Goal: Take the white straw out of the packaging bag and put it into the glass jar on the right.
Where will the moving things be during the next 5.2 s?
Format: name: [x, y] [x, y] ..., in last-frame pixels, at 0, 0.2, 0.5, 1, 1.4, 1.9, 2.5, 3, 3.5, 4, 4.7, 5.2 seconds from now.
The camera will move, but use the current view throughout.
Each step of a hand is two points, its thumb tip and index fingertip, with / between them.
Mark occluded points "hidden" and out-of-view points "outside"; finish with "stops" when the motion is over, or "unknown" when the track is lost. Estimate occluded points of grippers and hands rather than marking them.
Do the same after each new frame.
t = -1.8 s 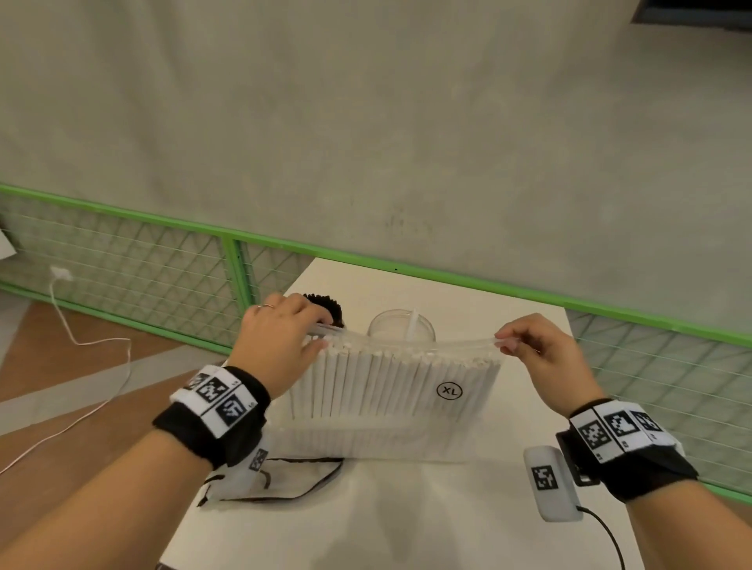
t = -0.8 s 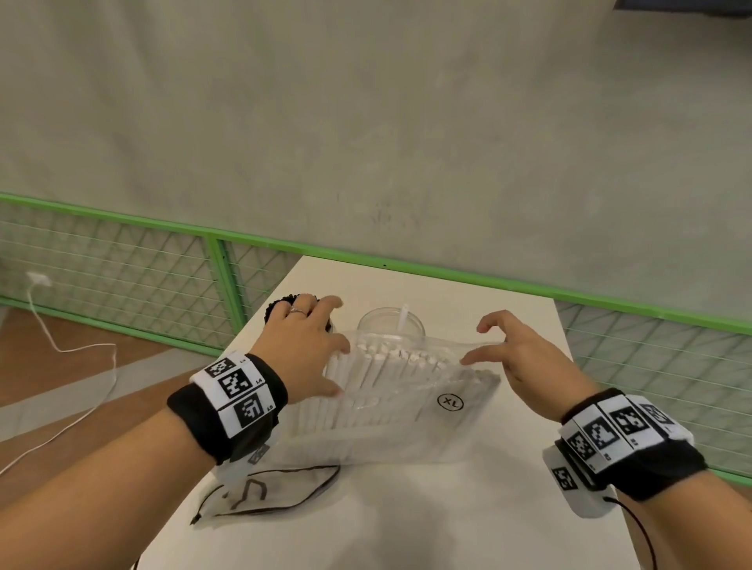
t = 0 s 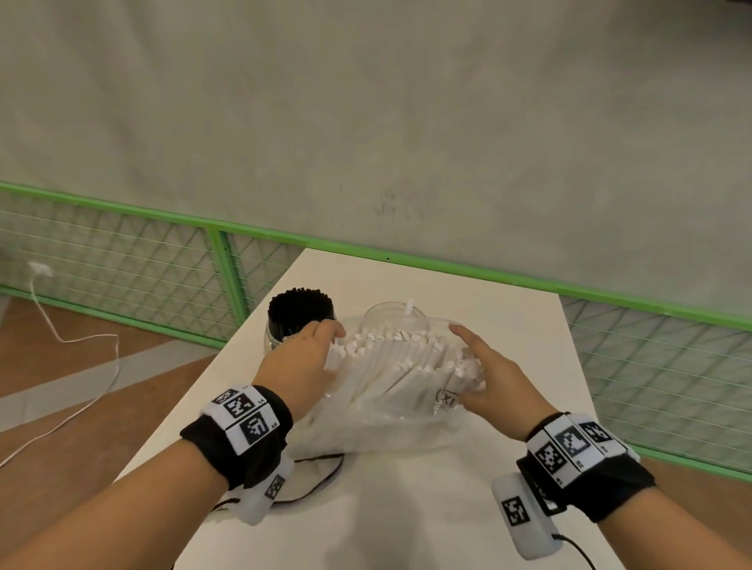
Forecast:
clear plastic XL bag: [385, 397] [379, 396] [383, 403] [406, 404] [411, 407] [393, 394] [386, 398] [382, 412] [380, 413] [378, 425] [391, 431] [378, 439]
bunch of white wrapped straws: [390, 376] [384, 376] [389, 374] [402, 375] [407, 377] [395, 371] [387, 375] [393, 386] [390, 384] [396, 394] [417, 395] [415, 410]
left hand: [332, 368]/[341, 333] [328, 378]/[337, 341] [417, 375]/[426, 335] [443, 383]/[426, 370] [431, 383]/[428, 378] [463, 396]/[457, 346] [457, 400]/[447, 358] [374, 373]/[346, 313] [336, 334]/[341, 357] [353, 343]/[354, 354] [440, 349]/[425, 339] [393, 364]/[375, 367]
right hand: [460, 394]/[447, 327] [457, 391]/[440, 333] [454, 394]/[442, 337] [472, 395]/[461, 340] [477, 400]/[466, 345] [471, 386]/[478, 367] [477, 373]/[482, 363] [467, 404]/[457, 380] [443, 411]/[448, 361] [437, 427]/[453, 364] [443, 436]/[464, 355] [441, 454]/[449, 389]

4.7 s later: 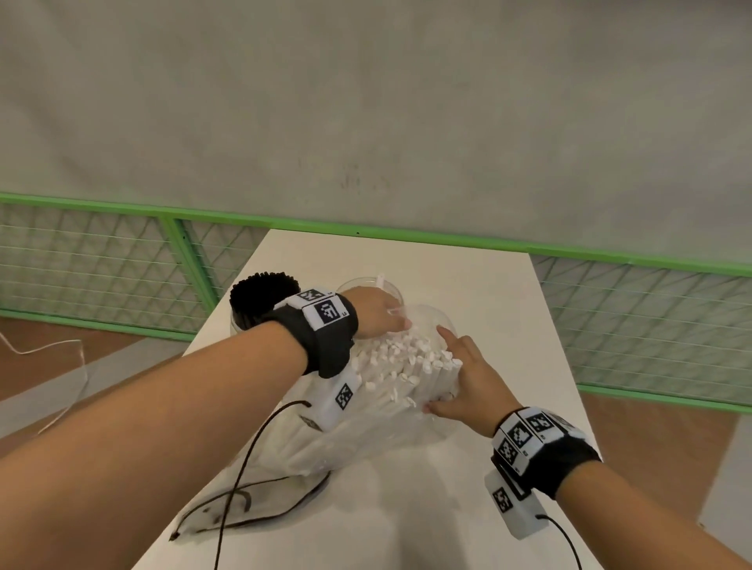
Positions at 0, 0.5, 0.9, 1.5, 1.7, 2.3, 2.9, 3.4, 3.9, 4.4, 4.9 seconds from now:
clear plastic XL bag: [370, 409] [358, 419] [341, 418] [351, 426] [318, 404] [357, 422] [344, 412] [335, 414] [355, 392] [358, 384] [360, 387]
bunch of white wrapped straws: hidden hidden hidden hidden hidden hidden hidden [371, 354] [385, 251] [382, 278] [338, 293]
bunch of white wrapped straws: [394, 370] [393, 385] [375, 371] [386, 369] [410, 374] [377, 373] [359, 366] [340, 365] [331, 357] stops
left hand: [412, 321]/[398, 313] [366, 342]/[349, 346] [291, 358]/[297, 371] [351, 384]/[347, 327] [409, 436]/[404, 345] [346, 365]/[342, 338] [375, 400]/[368, 327] [353, 366]/[357, 348] [344, 360]/[350, 343] stops
right hand: [423, 407]/[438, 325] [422, 425]/[426, 360] [420, 397]/[414, 373] [415, 392]/[415, 381] [413, 394]/[411, 377] [402, 403]/[409, 369] [367, 363]/[361, 344] [366, 370]/[364, 351] [435, 224]/[430, 223] [385, 260]/[392, 260] [429, 263]/[417, 280]

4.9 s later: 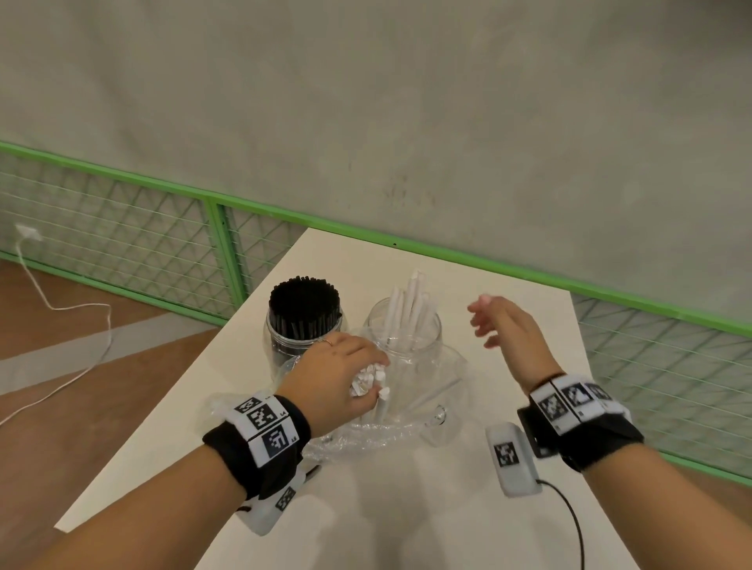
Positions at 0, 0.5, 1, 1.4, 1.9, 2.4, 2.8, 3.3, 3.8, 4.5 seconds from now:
clear plastic XL bag: [394, 417] [374, 434] [357, 431] [363, 433] [380, 419] [372, 415] [369, 415] stops
bunch of white wrapped straws: hidden hidden [395, 372] [397, 373] [482, 242] [405, 317] [392, 314] [406, 319] [412, 319] [409, 312]
bunch of white wrapped straws: [370, 383] [370, 384] [357, 381] [356, 376] [354, 380] [354, 376] stops
left hand: [377, 387]/[387, 368] [381, 386]/[387, 361] [368, 383]/[383, 352] [368, 377]/[374, 361] [366, 378]/[375, 364] [366, 376]/[376, 364] stops
right hand: [487, 299]/[466, 312] [388, 400]/[399, 355] [359, 391]/[375, 364] [369, 383]/[378, 377] [501, 185]/[515, 188] [407, 287]/[441, 248] [360, 312]/[377, 278] [401, 300]/[405, 291] [411, 291]/[404, 276] [410, 284]/[408, 278]

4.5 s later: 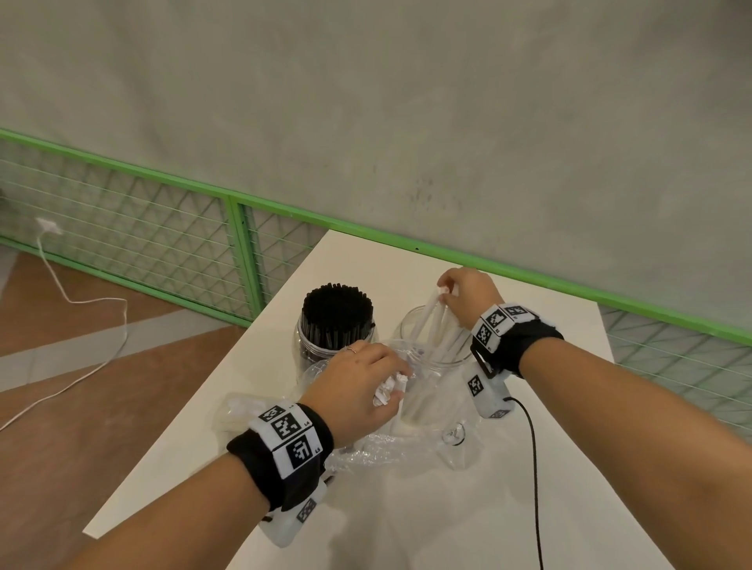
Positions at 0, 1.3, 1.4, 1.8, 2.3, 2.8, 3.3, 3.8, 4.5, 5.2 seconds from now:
clear plastic XL bag: [405, 433] [395, 444] [400, 444] [399, 442] [386, 450] [366, 442] [390, 438] [395, 433] [406, 431] [406, 428]
bunch of white wrapped straws: hidden [467, 355] [498, 304] [443, 316] [440, 326] [440, 326] [440, 326] [440, 326] hidden hidden
bunch of white wrapped straws: hidden hidden hidden hidden hidden [370, 380] [398, 375] [420, 376] [468, 295] [445, 320]
bunch of white wrapped straws: [389, 390] [363, 386] [367, 389] [374, 389] [371, 381] [337, 389] [357, 383] [359, 386] [354, 392] [358, 387]
left hand: [401, 391]/[410, 377] [379, 376]/[383, 375] [386, 379]/[388, 380] [392, 385]/[394, 385] [390, 387]/[393, 363] [350, 452]/[333, 339] [381, 407]/[373, 350] [381, 388]/[380, 376] [370, 387]/[374, 379] [372, 384]/[377, 377]
right hand: [444, 294]/[442, 288] [456, 321]/[452, 315] [509, 258]/[503, 253] [428, 281]/[442, 275] [399, 401]/[392, 348] [344, 405]/[354, 369] [373, 399]/[385, 361] [393, 388]/[401, 369] [459, 255]/[463, 253] [429, 313]/[457, 296]

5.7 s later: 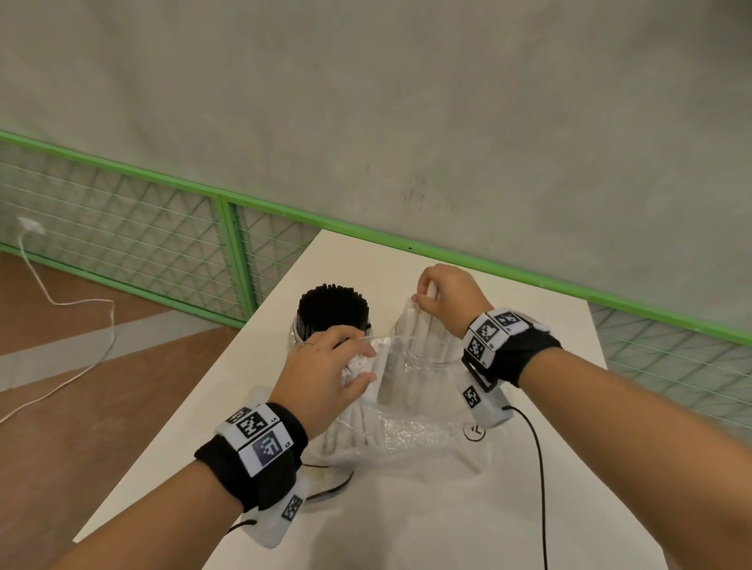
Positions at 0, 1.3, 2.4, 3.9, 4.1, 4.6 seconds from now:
clear plastic XL bag: [405, 417] [398, 422] [370, 434] [374, 448] [371, 444] [401, 428]
bunch of white wrapped straws: hidden hidden [336, 380] [382, 381] [409, 376] [517, 246]
bunch of white wrapped straws: [358, 382] [361, 378] [336, 380] [341, 374] [341, 378] [341, 384]
left hand: [372, 377]/[371, 358] [364, 377]/[369, 360] [354, 379]/[362, 351] [351, 367]/[360, 354] [348, 362]/[353, 354] [343, 372]/[359, 356]
right hand: [414, 296]/[422, 295] [404, 322]/[420, 271] [340, 410]/[358, 373] [364, 391]/[364, 381] [397, 349]/[393, 351] [547, 202]/[553, 202]

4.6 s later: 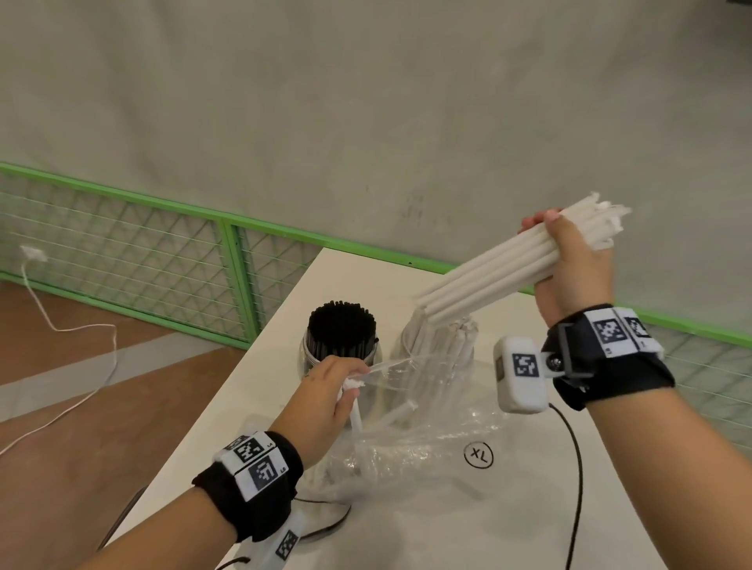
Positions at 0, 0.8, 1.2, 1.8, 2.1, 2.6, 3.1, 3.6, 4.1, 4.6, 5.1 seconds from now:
clear plastic XL bag: [414, 437] [419, 452] [417, 448] [410, 451] [412, 460] [408, 448] [401, 451] [395, 446] [385, 441] [411, 431] [414, 419]
bunch of white wrapped straws: [517, 261] [489, 293] [469, 297] [426, 328] stops
bunch of white wrapped straws: [354, 397] [357, 407] [355, 406] [355, 407] [360, 407] [354, 405] [353, 404] [352, 404] [349, 398] [380, 406] [400, 400]
left hand: [356, 385]/[370, 369] [360, 396]/[374, 381] [359, 397]/[373, 382] [356, 396]/[372, 380] [362, 397]/[378, 384] [357, 398]/[373, 381] [357, 398]/[371, 379] [357, 395]/[367, 367] [339, 415]/[332, 383] [342, 408]/[351, 397] [361, 408]/[364, 414]
right hand: [541, 218]/[547, 218] [497, 243]/[511, 233] [472, 249]/[490, 238] [415, 303]/[413, 285] [408, 349]/[407, 308] [409, 322]/[410, 297] [414, 422]/[407, 410] [397, 412]/[400, 398] [366, 386]/[369, 388] [343, 421]/[392, 375] [360, 416]/[406, 372]

